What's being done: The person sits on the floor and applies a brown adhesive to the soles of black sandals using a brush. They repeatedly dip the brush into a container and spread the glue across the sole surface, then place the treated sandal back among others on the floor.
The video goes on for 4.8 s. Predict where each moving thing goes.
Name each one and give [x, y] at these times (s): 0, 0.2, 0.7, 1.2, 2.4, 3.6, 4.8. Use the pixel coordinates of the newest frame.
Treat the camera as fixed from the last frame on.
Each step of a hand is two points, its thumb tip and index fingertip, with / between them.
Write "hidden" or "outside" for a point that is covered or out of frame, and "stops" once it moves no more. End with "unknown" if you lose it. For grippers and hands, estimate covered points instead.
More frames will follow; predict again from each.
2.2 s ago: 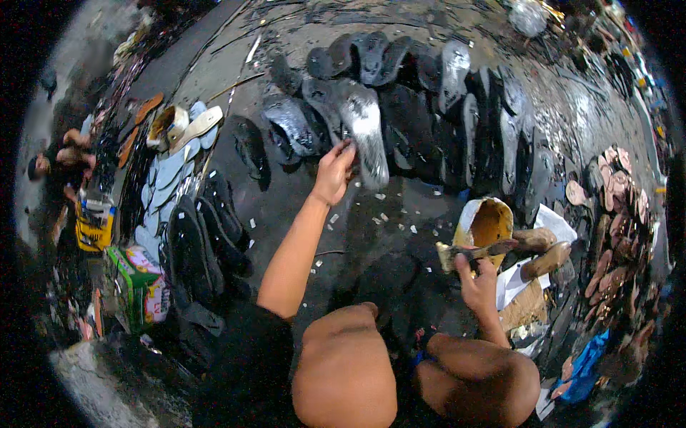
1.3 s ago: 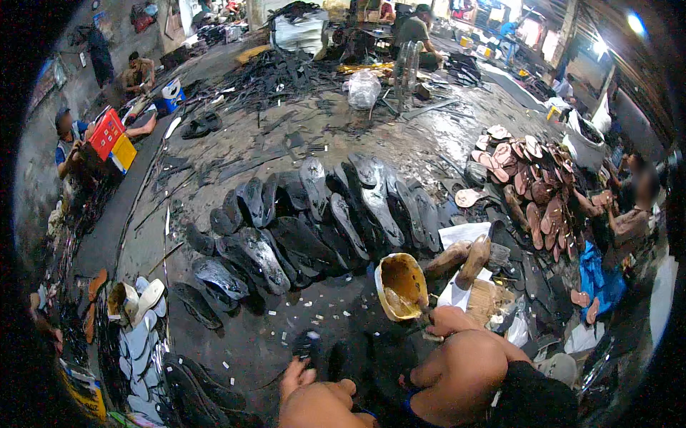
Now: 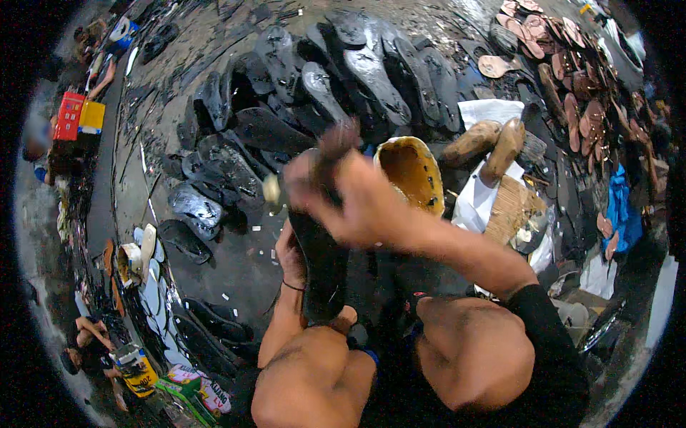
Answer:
wooden-handled glue brush: [316, 163] [347, 128] [384, 202] [462, 190] [329, 209] [334, 278] [472, 188]
black sandal: [319, 248] [306, 234] [281, 251] [280, 243] [268, 181] [257, 182] [253, 79]
left hand: [276, 223]/[300, 201] [269, 223]/[296, 197] [258, 246]/[276, 232] [274, 260]/[295, 252] [255, 190]/[274, 177] [240, 187]/[256, 177] [261, 322]/[255, 314]
right hand: [317, 199]/[308, 183] [329, 139]/[329, 126] [370, 221]/[365, 207] [434, 201]/[437, 189] [338, 250]/[311, 235] [342, 287]/[326, 276] [454, 207]/[477, 202]

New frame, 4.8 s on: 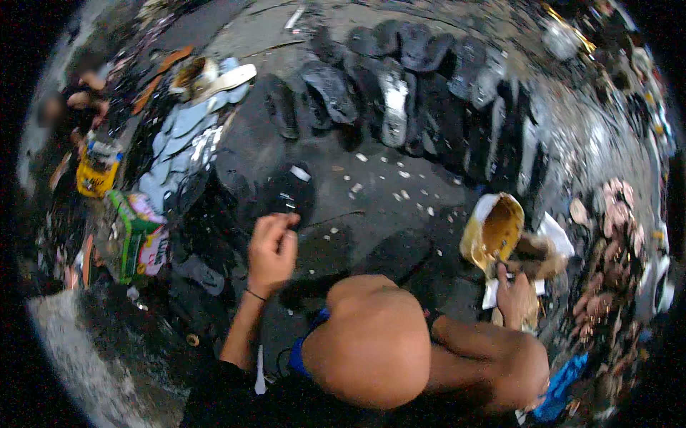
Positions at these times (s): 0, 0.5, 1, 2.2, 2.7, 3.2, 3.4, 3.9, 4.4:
wooden-handled glue brush: [517, 267] [490, 268] [474, 276] [488, 165] [429, 243] [501, 255] [493, 282] [499, 155] [447, 254]
black sandal: [285, 203] [385, 212] [401, 281] [449, 221] [404, 173] [405, 188] [421, 169] [518, 154] [495, 132]
left hand: [289, 235]/[288, 223] [359, 222]/[373, 208] [362, 282]/[384, 261] [396, 167]/[423, 169] [350, 141]/[367, 138] [329, 175]/[368, 177] [337, 153]/[375, 162] [423, 112]/[467, 144] [403, 92]/[439, 113]
right hand: [497, 270]/[509, 280] [479, 267]/[487, 275] [464, 283]/[468, 283] [482, 177]/[486, 170] [424, 244]/[427, 231] [493, 258]/[499, 258] [482, 283]/[486, 280] [473, 170]/[476, 149] [446, 245]/[448, 221]

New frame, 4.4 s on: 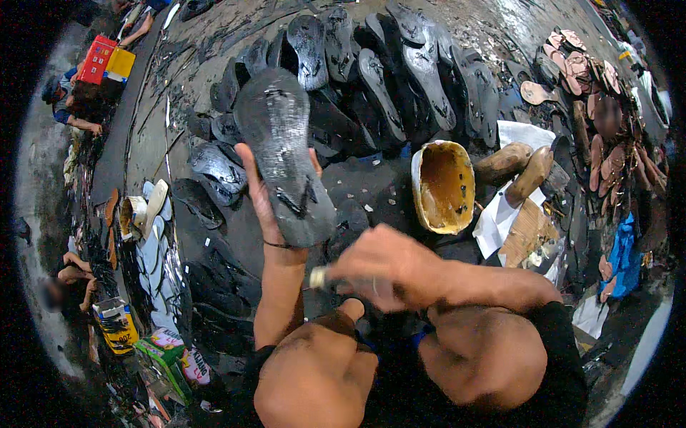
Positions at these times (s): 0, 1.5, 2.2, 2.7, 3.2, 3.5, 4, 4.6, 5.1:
wooden-handled glue brush: [354, 282] [470, 211] [454, 225] [429, 165] [400, 151] [415, 92] [441, 181] [375, 187] [376, 222]
black sandal: [284, 155] [381, 31] stops
black sandal: hidden hidden [334, 254] [357, 218] [338, 209] [343, 216] [316, 246] [334, 164] [303, 153]
left hand: [235, 150]/[279, 138] [329, 49]/[344, 49] [344, 267]/[329, 246] [338, 186]/[355, 177] [293, 189]/[326, 173] [303, 195]/[338, 173] [294, 244]/[320, 237] [309, 183]/[341, 176] [281, 168]/[309, 156]
right hand: [354, 270]/[331, 254] [451, 217]/[450, 209] [449, 243]/[464, 233] [405, 181]/[404, 161] [382, 175]/[379, 155] [388, 122]/[388, 103] [438, 180]/[441, 172] [371, 202]/[364, 185] [373, 256]/[352, 232]

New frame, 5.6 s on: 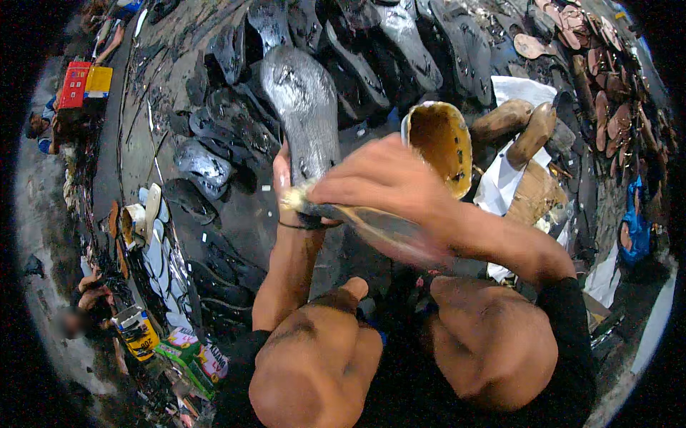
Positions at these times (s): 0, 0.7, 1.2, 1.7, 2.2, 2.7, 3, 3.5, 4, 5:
wooden-handled glue brush: [359, 219] [471, 146] [503, 173] [425, 150] [381, 112] [364, 222] [449, 145] [409, 157] [383, 147] [361, 279]
black sandal: [304, 128] [339, 69] stops
black sandal: hidden hidden [274, 234] [351, 188] [317, 187] [295, 177] [324, 218] [317, 151] [292, 127] [286, 136]
left hand: [272, 143]/[300, 127] [333, 181]/[333, 173] [282, 246]/[277, 238] [327, 171]/[340, 159] [281, 173]/[310, 154] [265, 164]/[288, 146] [302, 223]/[328, 216] [300, 158]/[327, 152] [262, 143]/[287, 132] [271, 143]/[296, 134]
right hand: [354, 244]/[321, 223] [459, 157]/[463, 148] [484, 187]/[495, 180] [392, 168]/[389, 144] [363, 144]/[360, 127] [362, 229]/[347, 218] [444, 146]/[446, 135] [387, 192]/[380, 175] [346, 204]/[330, 179] [351, 249]/[323, 236]

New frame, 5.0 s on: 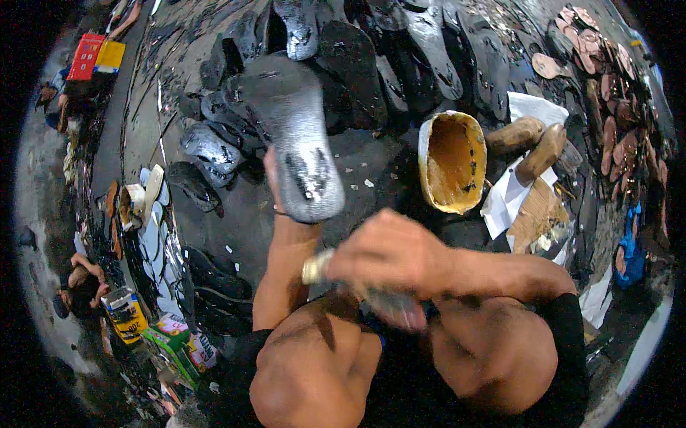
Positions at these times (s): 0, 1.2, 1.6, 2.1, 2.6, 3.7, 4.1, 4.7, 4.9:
wooden-handled glue brush: [362, 287] [470, 153] [492, 144] [471, 213] [373, 101] [500, 152] [495, 186] [342, 115] [360, 264]
black sandal: hidden [213, 312] [278, 252] [321, 226] [347, 214] [299, 226] [311, 189] [320, 149] [277, 139]
left hand: [277, 143]/[303, 136] [216, 289]/[192, 286] [297, 259]/[267, 233] [357, 234]/[346, 202] [306, 177]/[330, 156] [288, 231]/[301, 217] [290, 210]/[305, 197] [285, 156]/[319, 147] [260, 154]/[273, 139]
right hand: [353, 256]/[328, 243] [465, 158]/[473, 150] [469, 150]/[484, 142] [453, 224]/[452, 216] [366, 138]/[363, 124] [474, 160]/[478, 151] [466, 208]/[465, 193] [329, 165]/[317, 138] [348, 245]/[315, 225]

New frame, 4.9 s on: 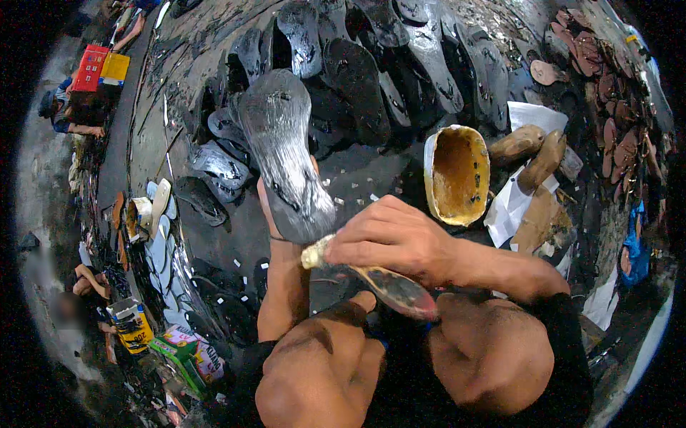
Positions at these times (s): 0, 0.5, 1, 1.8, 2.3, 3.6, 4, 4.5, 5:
wooden-handled glue brush: [370, 275] [360, 278] [405, 203] [500, 207] [488, 196] [393, 229] [488, 184] [373, 150] [361, 307]
black sandal: [286, 155] [326, 143] [280, 137] [292, 138] stops
black sandal: hidden hidden hidden [268, 295] [340, 235] [318, 207] [317, 227] [330, 147] [298, 142]
left hand: [270, 169]/[283, 155] [299, 157]/[327, 145] [270, 152]/[276, 136] [280, 298]/[273, 298] [374, 233]/[361, 203] [285, 192]/[305, 178] [289, 231]/[311, 223] [306, 153]/[342, 149] [290, 146]/[317, 135]
right hand: [358, 257]/[327, 239] [348, 262]/[321, 251] [388, 225]/[384, 211] [485, 208]/[494, 201] [479, 199]/[465, 191] [387, 247]/[381, 235] [471, 202]/[482, 194] [359, 175]/[348, 162] [370, 299]/[338, 294]

